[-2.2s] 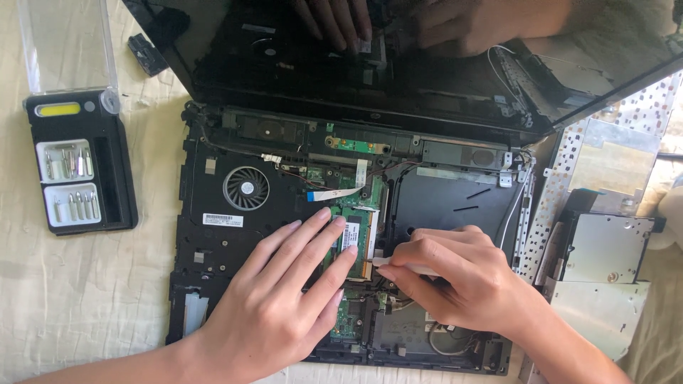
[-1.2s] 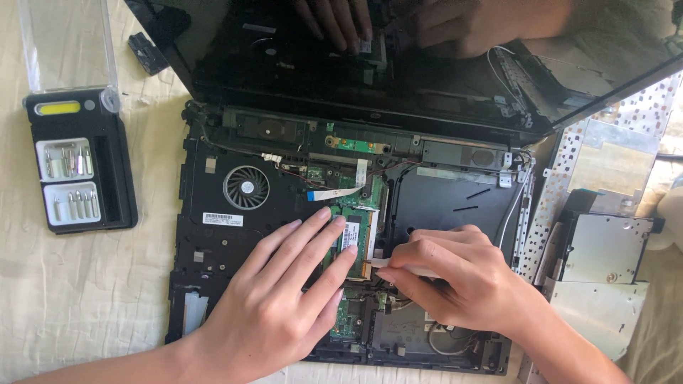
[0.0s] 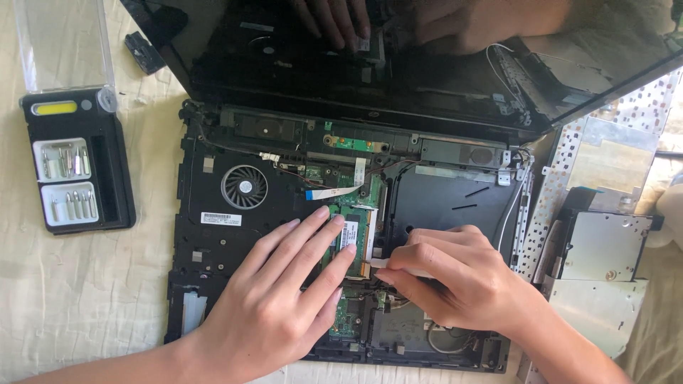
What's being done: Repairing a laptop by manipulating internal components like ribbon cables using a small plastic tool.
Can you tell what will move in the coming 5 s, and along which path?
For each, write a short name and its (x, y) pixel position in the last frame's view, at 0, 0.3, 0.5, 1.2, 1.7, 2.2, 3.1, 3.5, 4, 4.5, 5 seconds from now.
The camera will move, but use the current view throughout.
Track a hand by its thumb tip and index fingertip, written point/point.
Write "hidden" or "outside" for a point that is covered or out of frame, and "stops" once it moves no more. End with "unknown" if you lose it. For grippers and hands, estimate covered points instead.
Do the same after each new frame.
small white plastic pry tool: (413, 271) (412, 270) (412, 270) (383, 266) (387, 269) (375, 267) stops
right hand: (382, 270)/(398, 268) (381, 269)/(397, 270) (381, 268)/(397, 269) (385, 269)/(395, 272) (384, 266)/(386, 261) (398, 269)/(385, 268) (379, 285)/(382, 270) (376, 280)/(386, 275) stops

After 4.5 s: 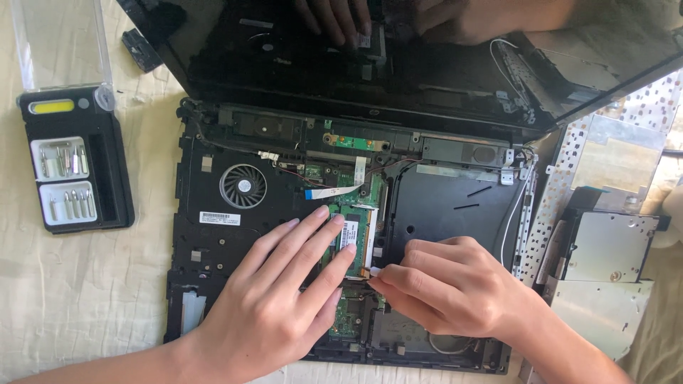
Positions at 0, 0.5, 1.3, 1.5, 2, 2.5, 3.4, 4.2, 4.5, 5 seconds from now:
small white plastic pry tool: (376, 272) (375, 272) (375, 270) (376, 271) (375, 271) (376, 272) (375, 273) (375, 296) stops
right hand: (377, 282)/(388, 277) (379, 281)/(389, 278) (380, 279)/(391, 277) (380, 277)/(387, 276) (380, 279)/(389, 278) (380, 279)/(392, 277) (380, 281)/(388, 277) (341, 332)/(372, 309) (350, 315)/(374, 321) (371, 319)/(373, 308)

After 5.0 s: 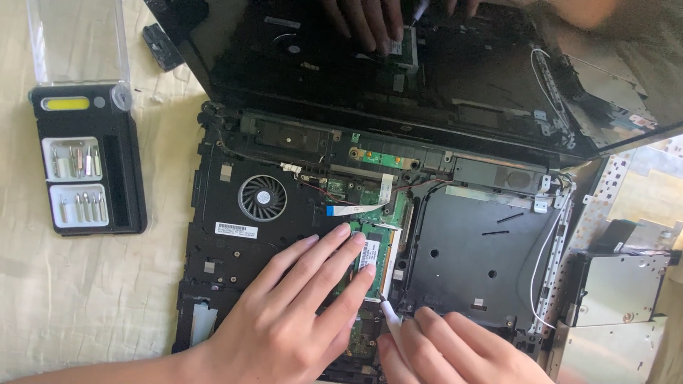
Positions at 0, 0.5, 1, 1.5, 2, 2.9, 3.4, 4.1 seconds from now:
small white plastic pry tool: (392, 318) (410, 311) (407, 313) (407, 299) (407, 301) (409, 301) (412, 316) (399, 310)
right hand: (388, 343)/(392, 333) (406, 342)/(409, 319) (407, 335)/(405, 314) (415, 309)/(423, 310) (413, 307)/(423, 306) (415, 308)/(426, 311) (405, 339)/(416, 327) (412, 323)/(407, 317)

